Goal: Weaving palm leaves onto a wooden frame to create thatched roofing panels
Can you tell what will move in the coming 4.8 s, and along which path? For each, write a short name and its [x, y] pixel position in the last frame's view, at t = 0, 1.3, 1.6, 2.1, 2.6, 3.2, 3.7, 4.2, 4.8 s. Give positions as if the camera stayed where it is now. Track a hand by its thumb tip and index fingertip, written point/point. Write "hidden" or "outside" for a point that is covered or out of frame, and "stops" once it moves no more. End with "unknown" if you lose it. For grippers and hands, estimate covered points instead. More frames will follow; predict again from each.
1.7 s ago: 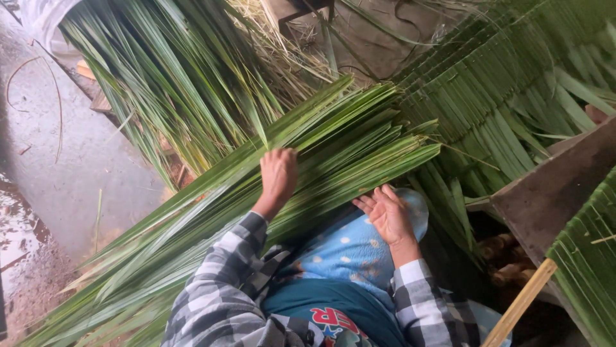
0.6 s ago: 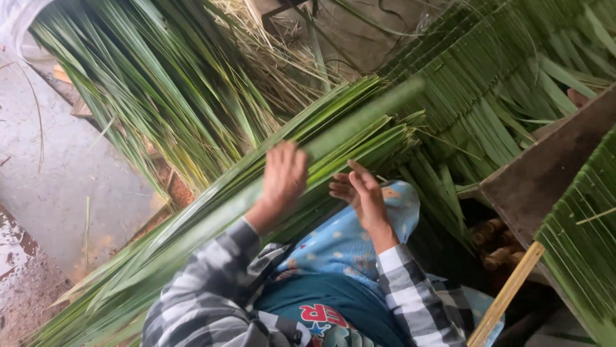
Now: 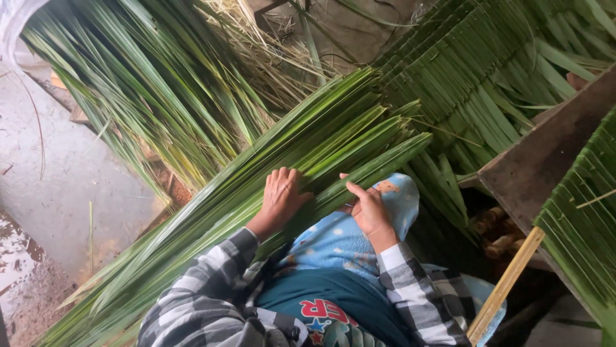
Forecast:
green palm leaves: [322, 200] [327, 190] [328, 190] [324, 200] [309, 199] [355, 127] [542, 192] [522, 262] [476, 253]
left hand: [311, 198]/[297, 181] [312, 184]/[314, 175] [317, 185]/[319, 175] [315, 193]/[317, 183] [334, 201]/[331, 176] [368, 215]/[375, 196] [378, 231]/[382, 212] [401, 248]/[408, 236] [388, 233]/[394, 226]
right hand: [348, 182]/[344, 174] [339, 187]/[344, 180] [338, 186]/[344, 180] [345, 183]/[344, 191] [359, 179]/[359, 183] [450, 181]/[440, 180] outside/[594, 304] [568, 303]/[566, 309] [510, 269]/[503, 275]

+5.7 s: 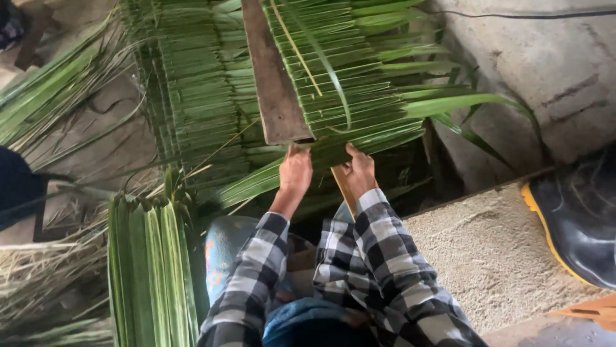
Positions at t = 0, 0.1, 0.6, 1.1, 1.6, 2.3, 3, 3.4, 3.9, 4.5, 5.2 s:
green palm leaves: [329, 154] [329, 155] [329, 151] [351, 156] [376, 155] [366, 141] [366, 144] [366, 143] [359, 140] [362, 147] [365, 145]
thin binding strip: [313, 43] [313, 43] [313, 43] [313, 43] [313, 43] [313, 43] [313, 43] [313, 43] [313, 43] [313, 43] [311, 22]
left hand: [309, 154]/[311, 151] [311, 152]/[313, 149] [316, 147]/[311, 155] [336, 155]/[333, 161] [346, 142]/[341, 145] [330, 136]/[331, 145] [334, 144]/[331, 144] [332, 143]/[331, 146] [322, 136]/[321, 143] [331, 139]/[330, 143] [325, 99]/[322, 95]
right hand: [347, 140]/[356, 147] [350, 138]/[358, 145] [348, 138]/[353, 143] [350, 171]/[358, 155] [365, 154]/[361, 152] [376, 122]/[382, 135] [379, 130]/[386, 141] [375, 129]/[385, 138] [371, 128]/[379, 134] [336, 142]/[342, 145] [341, 143]/[342, 134]

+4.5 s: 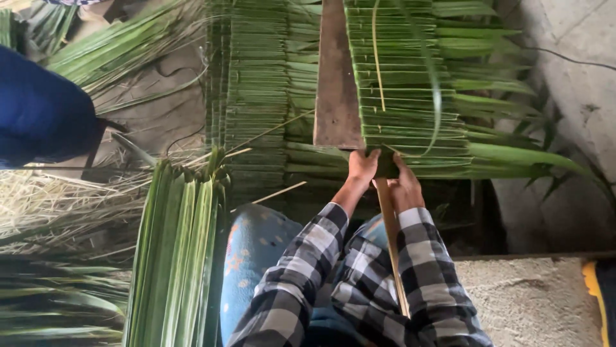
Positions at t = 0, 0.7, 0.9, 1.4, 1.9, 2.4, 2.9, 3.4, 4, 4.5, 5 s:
green palm leaves: [409, 166] [414, 165] [414, 167] [413, 162] [413, 160] [411, 158] [413, 160] [415, 162] [423, 169] [417, 159] [420, 162]
thin binding strip: [424, 48] [409, 30] [412, 34] [403, 48] [387, 120] [416, 174] [446, 230] [402, 134] [402, 134] [482, 186] [483, 195]
left hand: [379, 151]/[375, 155] [382, 110]/[379, 106] [381, 104]/[375, 106] [375, 129]/[373, 134] [378, 136]/[374, 137] [377, 136]/[373, 138] [375, 145]/[377, 142] [368, 140]/[366, 140] [367, 195]/[370, 188] [373, 167]/[374, 166] [376, 166]/[379, 164]
right hand: [386, 156]/[388, 159] [390, 157]/[391, 149] [388, 157]/[390, 148] [385, 148]/[390, 151] [387, 140]/[393, 151] [388, 158]/[383, 147] [387, 152]/[389, 147] [392, 167]/[395, 151] [396, 169]/[402, 148] [391, 138]/[401, 156] [389, 147]/[397, 154]

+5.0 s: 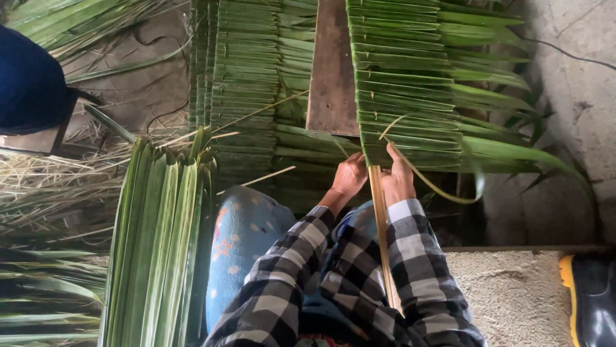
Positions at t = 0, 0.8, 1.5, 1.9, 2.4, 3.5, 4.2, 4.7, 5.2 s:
palm thatch panel on bamboo slat: [409, 85] [411, 80] [402, 75] [413, 53] [407, 68] [413, 76] [407, 81] [409, 77] [408, 76]
thin binding strip: [474, 198] [479, 191] [455, 189] [427, 121] [427, 70] [413, 73] [437, 168] [447, 198] [446, 219]
left hand: [369, 161]/[373, 160] [377, 162]/[377, 162] [386, 153]/[381, 153] [447, 72]/[456, 64] [394, 68]/[395, 85] [378, 124]/[385, 124] [425, 205]/[435, 214] [428, 270]/[424, 278] [431, 291]/[430, 294]
right hand: [384, 143]/[391, 151] [389, 129]/[395, 149] [373, 152]/[379, 149] [391, 147]/[386, 159] [385, 150]/[393, 158] [386, 152]/[393, 153] [386, 137]/[390, 148] [395, 143]/[389, 146] [395, 152]/[391, 155]

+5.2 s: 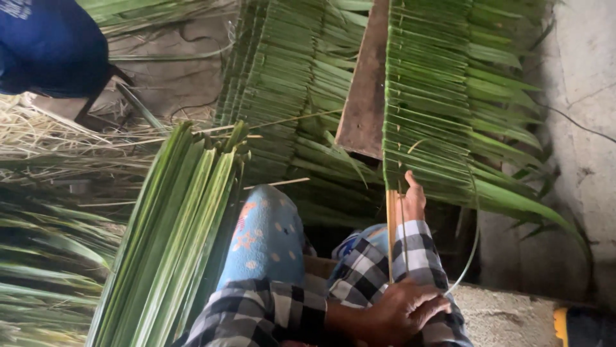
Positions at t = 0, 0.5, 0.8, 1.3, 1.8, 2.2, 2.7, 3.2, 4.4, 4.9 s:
palm thatch panel on bamboo slat: [438, 101] [432, 114] [444, 125] [463, 106] [450, 99] [419, 163] stops
thin binding strip: [475, 236] [436, 130] stops
left hand: [443, 308]/[441, 311] [333, 229]/[335, 223] [357, 234]/[357, 236] [371, 245]/[369, 249] [371, 238]/[370, 240] [346, 200]/[347, 198] [263, 205]/[266, 202] [233, 254]/[207, 241] [188, 228]/[185, 226] [208, 235]/[199, 231]
right hand: [412, 172]/[407, 175] [413, 205]/[386, 214] [419, 217]/[404, 236] [432, 186]/[419, 207] [424, 188]/[434, 191] [377, 196]/[371, 193] [363, 185]/[366, 188] [357, 179]/[360, 181] stops

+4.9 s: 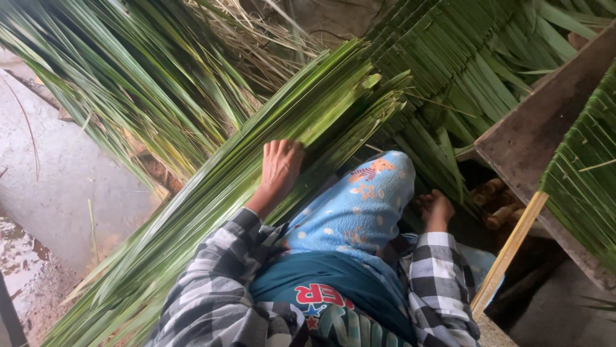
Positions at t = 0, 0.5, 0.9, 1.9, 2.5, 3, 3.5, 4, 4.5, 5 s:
green palm leaves: [303, 140] [325, 153] [330, 184] [339, 169] [347, 164] [351, 166] [321, 163] [516, 191] [457, 191] [466, 204]
left hand: [303, 152]/[300, 144] [317, 156]/[321, 150] [316, 172]/[302, 162] [347, 168]/[340, 156] [356, 161]/[349, 153] [358, 165]/[354, 158] [409, 193]/[422, 170] [468, 256]/[486, 235] [452, 233]/[463, 223] [474, 203]/[473, 198]
right hand: [437, 188]/[437, 191] [382, 150]/[378, 143] [364, 171]/[366, 170] [355, 166]/[357, 158] [355, 166]/[357, 164] [359, 165]/[360, 166] [401, 195]/[422, 173] [579, 260]/[574, 254] [511, 231]/[508, 241] [495, 225]/[490, 231]

